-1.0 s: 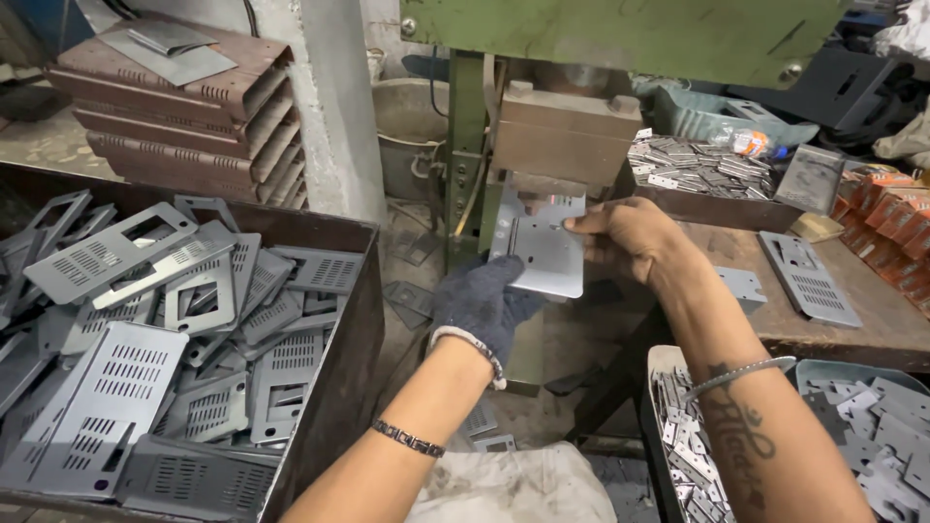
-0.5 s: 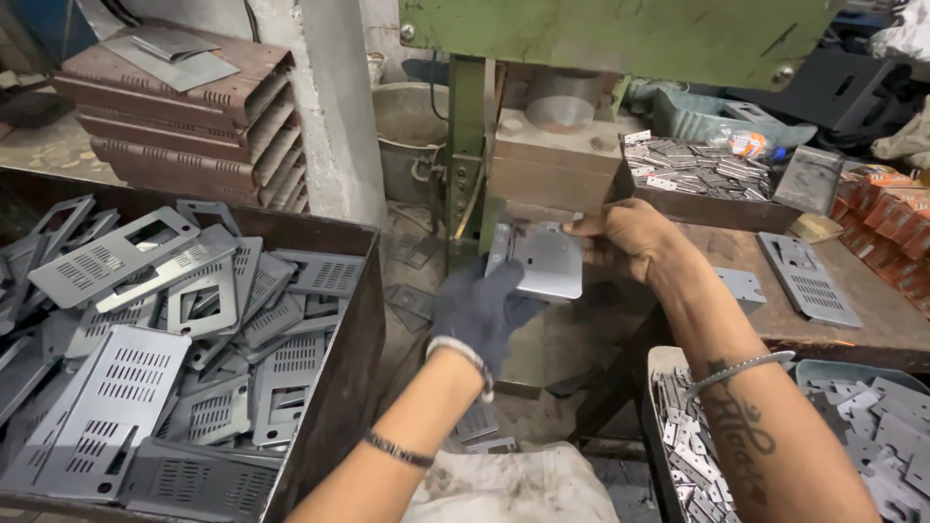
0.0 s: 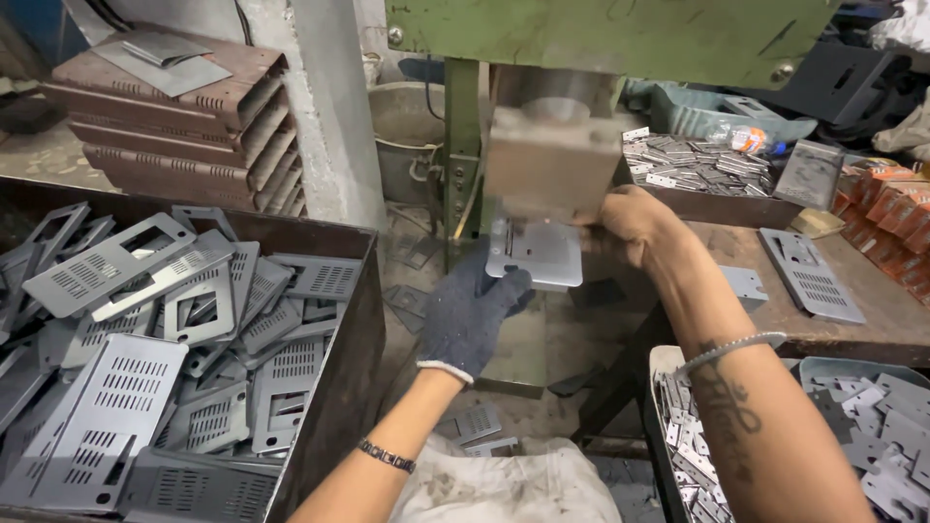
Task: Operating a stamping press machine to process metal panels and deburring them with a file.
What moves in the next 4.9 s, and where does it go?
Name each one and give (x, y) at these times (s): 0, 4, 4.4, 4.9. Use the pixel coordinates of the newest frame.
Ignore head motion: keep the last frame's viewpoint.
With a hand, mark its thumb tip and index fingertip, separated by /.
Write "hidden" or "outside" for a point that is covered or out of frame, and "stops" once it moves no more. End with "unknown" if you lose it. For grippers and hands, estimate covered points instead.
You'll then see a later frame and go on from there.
grey vented metal panel with square cutout: (112, 421) (395, 322) (463, 340) (466, 347)
left hand: (522, 277)/(504, 248) (396, 344)/(406, 315) (456, 367)/(464, 335) (460, 376)/(465, 346)
right hand: (571, 214)/(572, 207) (729, 492)/(738, 466) (709, 498)/(729, 478) (706, 468)/(719, 452)

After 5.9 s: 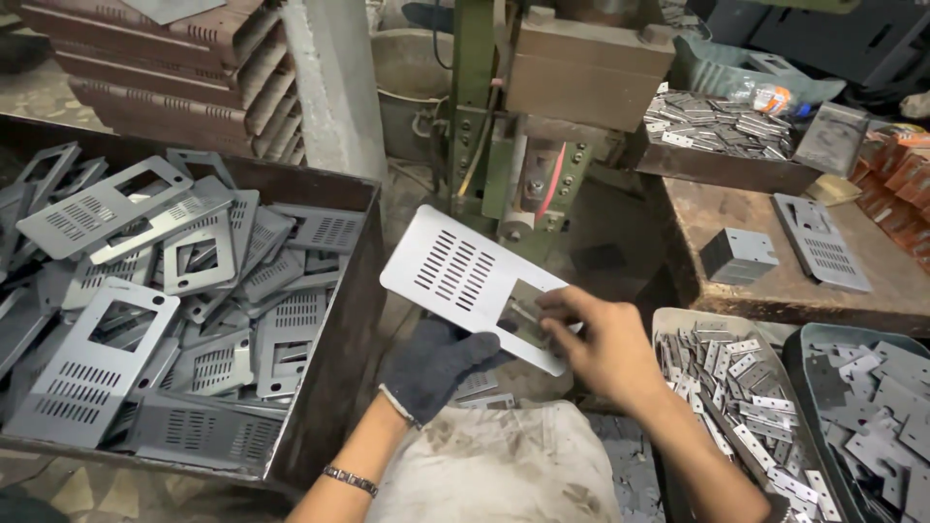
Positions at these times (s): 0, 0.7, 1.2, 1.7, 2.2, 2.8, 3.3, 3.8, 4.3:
grey vented metal panel with square cutout: (484, 289) (473, 268) (475, 246) (476, 246) (487, 205) (494, 147) (494, 150) (508, 157) (512, 159)
small steel hinge: (529, 315) (514, 302) (520, 283) (522, 281) (533, 229) (536, 163) (552, 175) (561, 176) (564, 178)
left hand: (489, 338)/(494, 305) (477, 312)/(478, 276) (450, 279)/(465, 259) (451, 284)/(466, 263) (465, 229)/(471, 218) (484, 163)/(482, 161) (454, 155)/(458, 150) stops
right hand: (548, 325)/(546, 302) (571, 327)/(576, 308) (574, 320)/(565, 309) (575, 316)/(565, 303) (593, 257)/(586, 254) (589, 179)/(585, 180) (595, 185)/(591, 188) (613, 187)/(613, 190) (619, 191)/(618, 196)

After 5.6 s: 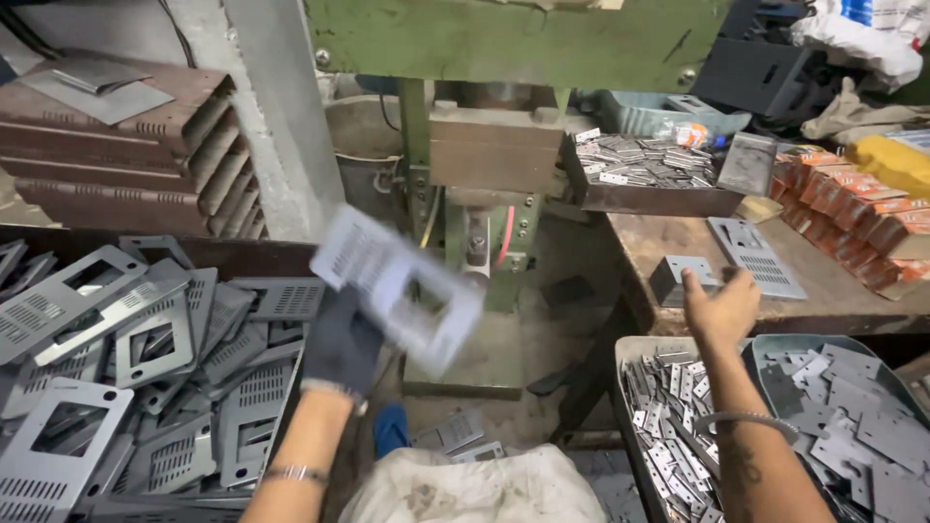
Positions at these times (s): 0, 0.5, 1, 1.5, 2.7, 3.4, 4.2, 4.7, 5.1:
grey vented metal panel with square cutout: (395, 288) (420, 361) (448, 443) (504, 330) (518, 338) (513, 336) (517, 331) (523, 326) (525, 322)
small steel hinge: (407, 323) (410, 389) (414, 467) (470, 344) (478, 343) (474, 342) (477, 338) (482, 332) (485, 326)
small square grey metal cover plate: (692, 270) (688, 267) (608, 253) (492, 365) (497, 371) (491, 368) (495, 364) (501, 358) (503, 352)
right hand: (684, 271)/(721, 271) (671, 282)/(729, 276) (620, 279)/(656, 264) (505, 401)/(531, 344) (533, 359)/(529, 350) (530, 356)/(525, 348) (535, 354)/(529, 345) (541, 350)/(536, 340) (543, 344)/(538, 334)

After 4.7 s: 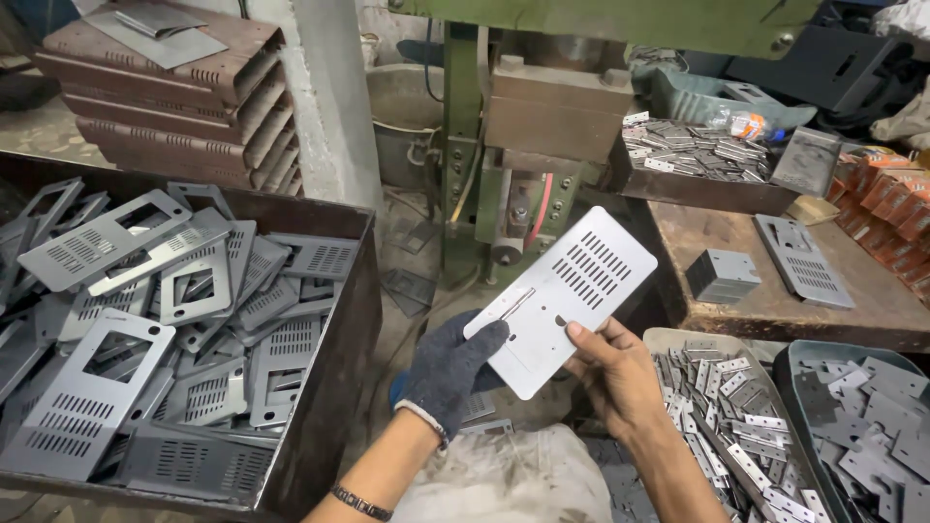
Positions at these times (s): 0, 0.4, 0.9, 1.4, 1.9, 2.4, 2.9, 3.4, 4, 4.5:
grey vented metal panel with square cutout: (559, 302) (563, 298) (565, 236) (559, 214) (555, 212) (585, 283) (579, 296) (564, 305) (570, 311) (574, 300)
small steel hinge: (517, 304) (521, 298) (522, 228) (523, 248) (523, 269) (523, 290) (516, 297) (509, 304) hidden hidden
small square grey metal cover plate: (542, 327) (546, 321) (544, 253) (539, 225) (540, 223) (546, 316) (541, 335) (488, 298) (492, 301) (516, 318)
left hand: (499, 329)/(505, 319) (500, 321)/(508, 314) (505, 248)/(513, 245) (501, 215)/(496, 208) (502, 221)/(499, 210) (544, 356)/(517, 266) (538, 372)/(521, 296) (477, 297)/(472, 284) (503, 304)/(498, 296) (510, 286)/(495, 276)
right hand: (575, 328)/(570, 318) (578, 323)/(573, 313) (587, 249)/(583, 243) (576, 212)/(572, 210) (576, 211)/(573, 206) (606, 291)/(592, 285) (589, 314)/(576, 308) (585, 318)/(578, 311) (576, 318)/(570, 309) (564, 301)/(568, 297)

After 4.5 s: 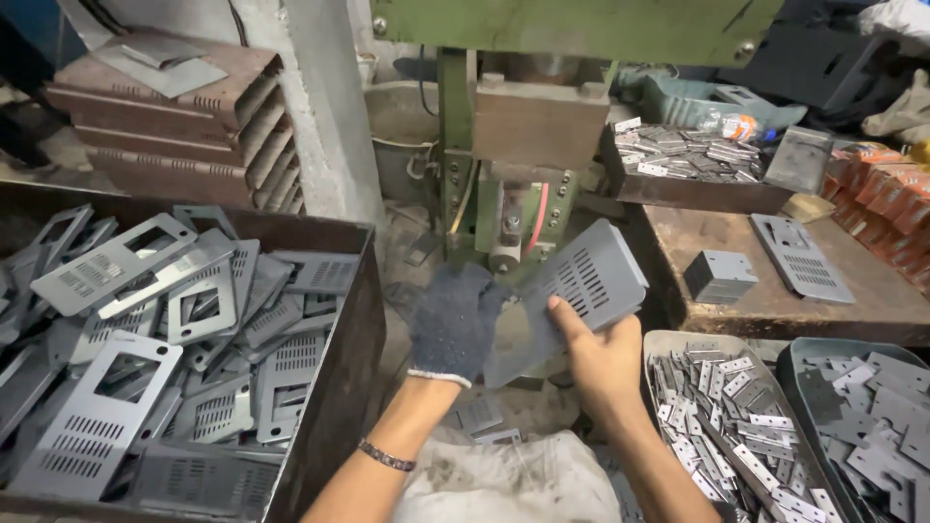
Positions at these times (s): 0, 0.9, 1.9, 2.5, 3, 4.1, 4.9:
grey vented metal panel with square cutout: (564, 302) (554, 280) (534, 227) (536, 225) (549, 217) (594, 221) hidden
small steel hinge: hidden (502, 274) (487, 217) (483, 220) (497, 211) (543, 225) hidden
small square grey metal cover plate: (509, 323) (522, 302) (511, 240) (511, 239) (525, 229) (562, 249) hidden
left hand: (501, 291)/(486, 282) (483, 302)/(495, 301) (464, 226)/(478, 246) (447, 231)/(467, 254) (465, 217)/(482, 241) (469, 232)/(487, 248) (381, 327)/(368, 305)
right hand: (554, 303)/(558, 300) (587, 297)/(578, 284) (547, 229)/(544, 227) (549, 228)/(548, 225) (566, 222)/(564, 215) (607, 246)/(602, 223) outside

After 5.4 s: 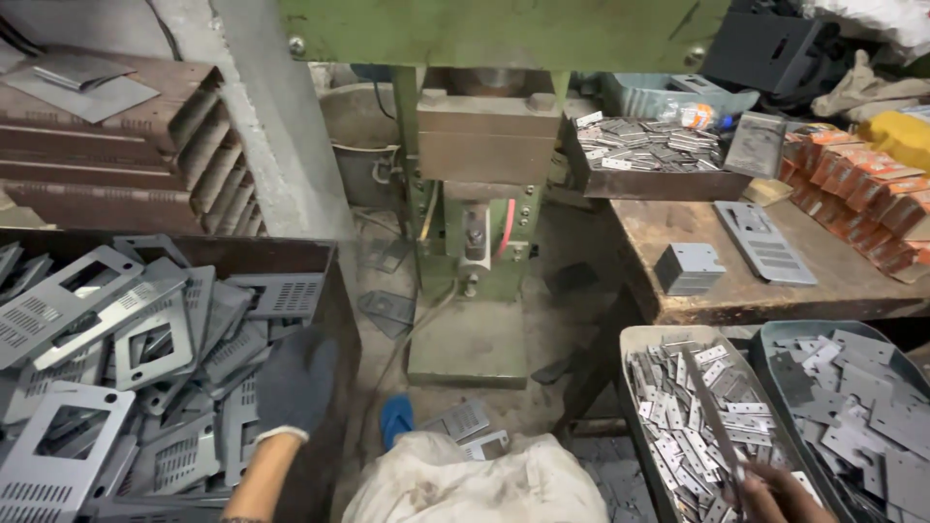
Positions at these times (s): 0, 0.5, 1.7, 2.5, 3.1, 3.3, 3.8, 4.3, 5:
long flat metal file: (713, 415) (474, 239) (479, 248) (471, 260) (478, 256) (479, 267) (469, 229) (465, 238) (480, 271)
left hand: (329, 346)/(316, 331) (422, 190)/(424, 175) (438, 183)/(439, 191) (436, 210)/(429, 192) (440, 197)/(440, 215) (444, 214)/(442, 218) (433, 182)/(428, 179) (434, 196)/(430, 187) (444, 219)/(446, 207)
right hand: (740, 479)/(748, 465) (530, 296)/(512, 262) (510, 316)/(498, 280) (495, 334)/(483, 290) (502, 330)/(492, 287) (510, 342)/(499, 299) (493, 284)/(483, 255) (492, 302)/(486, 280) (515, 352)/(500, 309)

